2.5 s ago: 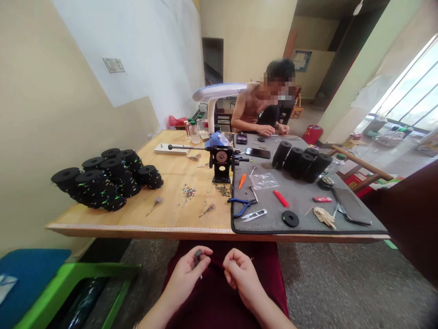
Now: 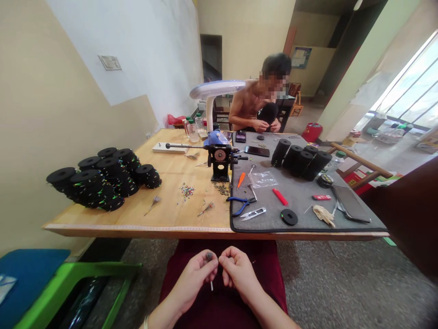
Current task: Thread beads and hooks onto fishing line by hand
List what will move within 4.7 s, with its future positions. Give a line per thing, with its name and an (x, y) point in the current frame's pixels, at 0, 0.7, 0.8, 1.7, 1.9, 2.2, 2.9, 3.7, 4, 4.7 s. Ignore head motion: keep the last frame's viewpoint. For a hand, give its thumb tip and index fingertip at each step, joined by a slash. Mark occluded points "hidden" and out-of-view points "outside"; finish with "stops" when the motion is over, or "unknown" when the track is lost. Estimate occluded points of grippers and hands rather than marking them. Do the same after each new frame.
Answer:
small grey bead holder with white stem: (209, 259) (207, 255) (207, 255) (208, 257) (208, 258) (211, 260) (207, 261) (199, 251) (188, 249) (196, 254)
left hand: (221, 259)/(216, 265) (217, 255)/(214, 262) (217, 255)/(214, 262) (218, 258)/(215, 264) (218, 258)/(215, 266) (221, 262)/(216, 269) (219, 261)/(218, 268) (212, 247)/(210, 250) (203, 247)/(202, 248) (212, 251)/(209, 260)
right hand: (218, 253)/(222, 262) (214, 262)/(218, 272) (214, 262)/(219, 272) (216, 258)/(220, 268) (216, 256)/(220, 264) (222, 252)/(225, 259) (218, 254)/(222, 261) (220, 268)/(222, 269) (220, 258)/(224, 264) (215, 263)/(218, 269)

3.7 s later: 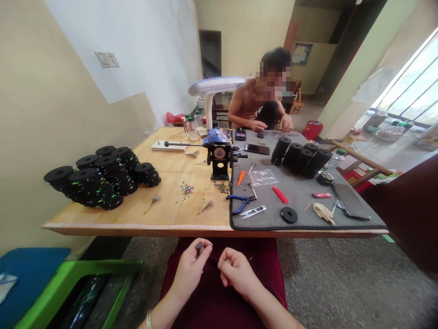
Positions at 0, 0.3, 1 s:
small grey bead holder with white stem: (199, 249) (188, 247) (196, 252)
left hand: (211, 245)/(210, 248) (203, 245)/(202, 246) (212, 249)/(209, 258)
right hand: (220, 265)/(222, 267) (220, 256)/(224, 262) (215, 261)/(218, 267)

